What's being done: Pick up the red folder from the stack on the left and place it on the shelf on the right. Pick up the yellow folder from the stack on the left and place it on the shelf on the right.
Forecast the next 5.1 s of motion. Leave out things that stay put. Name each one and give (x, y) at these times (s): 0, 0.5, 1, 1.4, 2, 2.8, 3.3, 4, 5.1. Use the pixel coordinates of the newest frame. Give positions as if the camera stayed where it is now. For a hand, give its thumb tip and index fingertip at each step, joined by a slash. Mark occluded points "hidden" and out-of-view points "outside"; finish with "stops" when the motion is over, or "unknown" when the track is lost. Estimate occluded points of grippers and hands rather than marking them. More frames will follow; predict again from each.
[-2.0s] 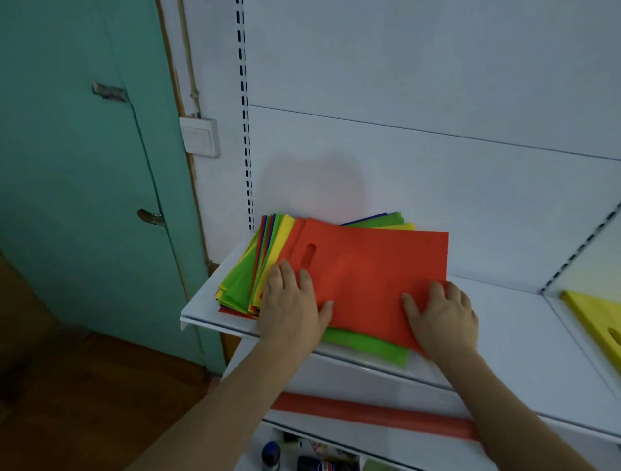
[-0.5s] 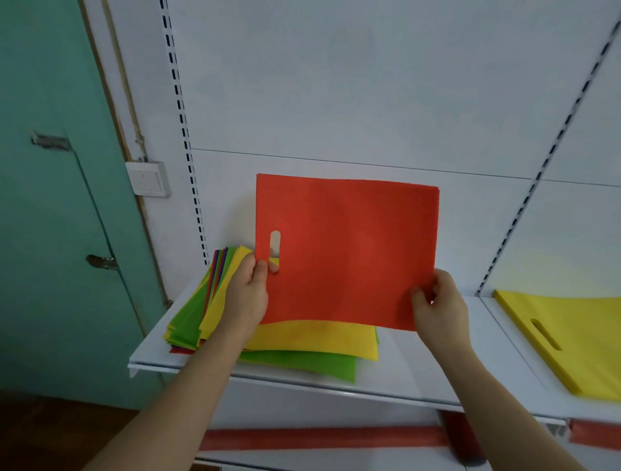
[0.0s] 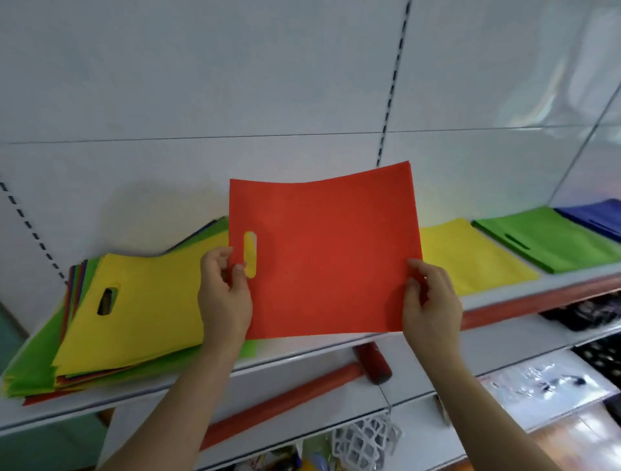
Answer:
red folder-like bag with handle slot: (325, 256) (564, 285) outside outside outside outside outside outside hidden
left hand: (236, 268)/(233, 253) (460, 271)/(469, 256) (605, 274)/(614, 259) outside outside outside outside outside outside
right hand: (417, 286)/(411, 266) outside outside outside outside outside outside outside outside

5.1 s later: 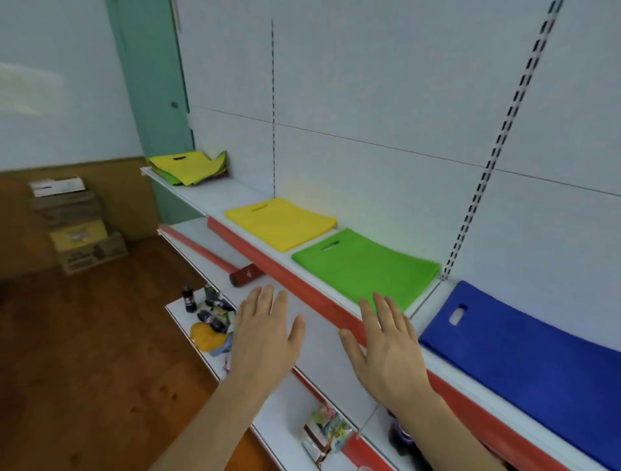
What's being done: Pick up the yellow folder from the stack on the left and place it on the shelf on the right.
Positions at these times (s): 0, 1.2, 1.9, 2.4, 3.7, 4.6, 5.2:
yellow folder-like bag with handle slot: (188, 166) (188, 166) (188, 166) (203, 174) (225, 180) (245, 181) (282, 236)
left hand: (300, 317)/(282, 292) (151, 199)/(146, 191) (171, 171)/(169, 163) (179, 171)/(183, 169) (186, 158)/(187, 156) (190, 152)/(194, 149) (215, 179)/(224, 170)
right hand: (346, 332)/(365, 306) (175, 202)/(194, 197) (184, 172)/(202, 172) (193, 177)/(209, 178) (216, 167)/(213, 167) (209, 171)/(207, 162) (212, 222)/(224, 209)

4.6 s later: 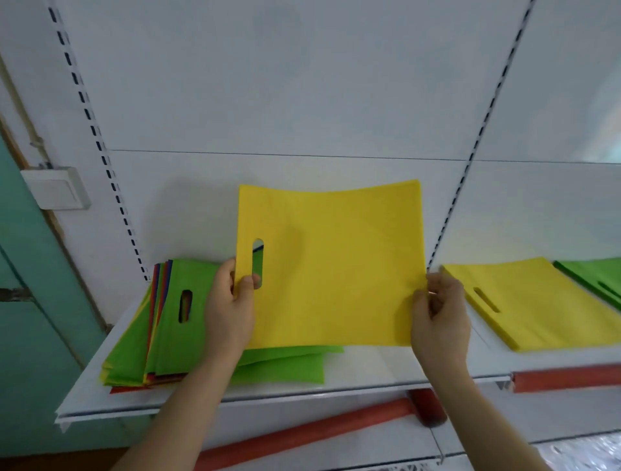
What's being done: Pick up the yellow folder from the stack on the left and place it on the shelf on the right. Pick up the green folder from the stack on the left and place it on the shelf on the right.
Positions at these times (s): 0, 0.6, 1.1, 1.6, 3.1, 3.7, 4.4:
yellow folder-like bag with handle slot: (333, 267) (501, 315) (524, 316) (486, 305) (467, 284) stops
green folder-like bag with handle slot: (199, 316) (199, 316) (199, 316) (199, 316) (199, 316) (199, 316) (254, 298)
left hand: (245, 279)/(248, 265) (441, 303)/(443, 277) (501, 310)/(500, 304) (487, 309)/(472, 299) (442, 347)/(404, 328) (284, 374)/(247, 361) (244, 337)/(212, 331)
right hand: (424, 297)/(425, 281) outside outside (611, 314)/(597, 295) (515, 341)/(496, 310) (362, 359)/(360, 328) (296, 317)/(304, 314)

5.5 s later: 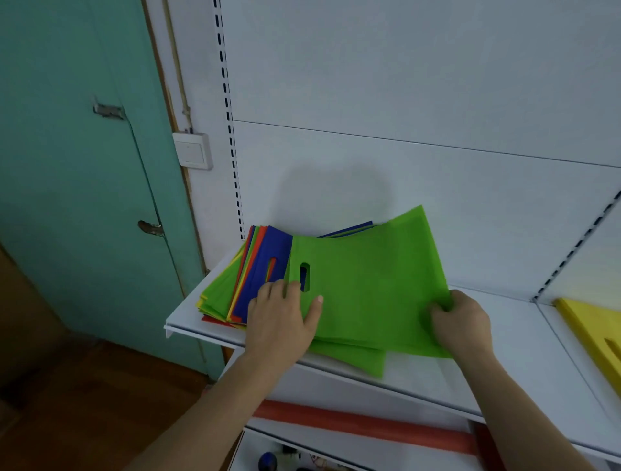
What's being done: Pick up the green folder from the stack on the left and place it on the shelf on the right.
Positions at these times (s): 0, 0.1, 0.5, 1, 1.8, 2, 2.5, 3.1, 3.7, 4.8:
green folder-like bag with handle slot: (369, 288) (374, 286) (390, 255) (386, 238) outside outside outside outside outside outside
left hand: (318, 297)/(296, 290) (310, 298)/(292, 287) (309, 254)/(309, 245) (299, 253)/(308, 263) (557, 327)/(560, 314) outside outside outside outside outside
right hand: (439, 313)/(440, 315) (445, 310)/(444, 303) (473, 295)/(472, 291) (454, 296)/(453, 303) outside outside outside outside outside outside

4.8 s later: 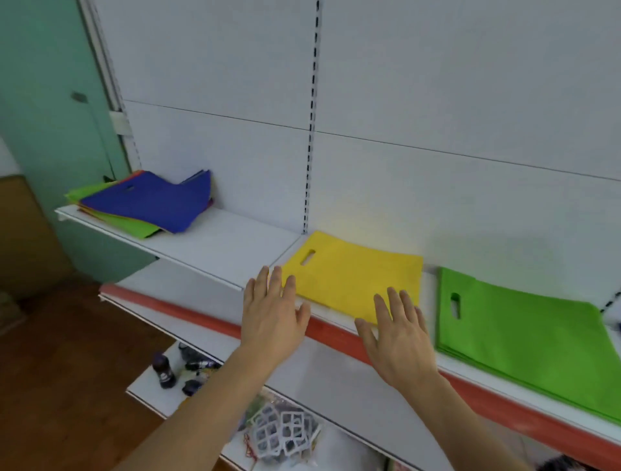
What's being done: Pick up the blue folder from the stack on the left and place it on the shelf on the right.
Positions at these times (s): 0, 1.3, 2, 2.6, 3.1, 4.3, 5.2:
blue folder-like bag with handle slot: (153, 200) (153, 200) (148, 192) (168, 201) (169, 188) (198, 193) (413, 376)
left hand: (306, 303)/(289, 277) (122, 216)/(118, 208) (136, 218)/(141, 210) (139, 218)/(147, 203) (144, 197)/(143, 184) (152, 181)/(156, 174) (330, 285)/(342, 279)
right hand: (360, 321)/(378, 300) (150, 218)/(179, 215) (175, 221)/(194, 221) (204, 220)/(228, 210) (208, 199)/(205, 206) (208, 213)/(206, 205) outside

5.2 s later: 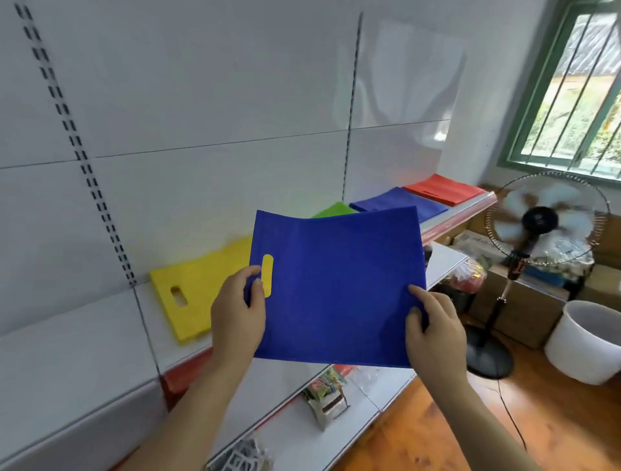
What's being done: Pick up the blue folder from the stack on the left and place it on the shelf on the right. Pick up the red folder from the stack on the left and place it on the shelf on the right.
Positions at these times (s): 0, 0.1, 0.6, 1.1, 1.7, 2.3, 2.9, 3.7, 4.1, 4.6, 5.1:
blue folder-like bag with handle slot: (338, 288) (364, 285) (430, 246) (434, 230) (397, 222) (371, 228) (360, 225) (360, 225) hidden hidden hidden
left hand: (256, 283)/(260, 271) (291, 276)/(294, 264) (368, 230)/(373, 223) (396, 219)/(398, 211) (384, 213)/(381, 209) (377, 223)/(367, 224) (387, 213)/(371, 213) (357, 309)/(323, 315) (247, 400)/(185, 433) outside outside
right hand: (418, 313)/(413, 291) (439, 311)/(436, 290) (491, 275)/(495, 254) (497, 242)/(494, 230) (450, 206)/(443, 200) (420, 209)/(415, 203) (416, 209)/(410, 202) (370, 282)/(347, 267) (265, 356)/(238, 329) outside/(7, 427) outside

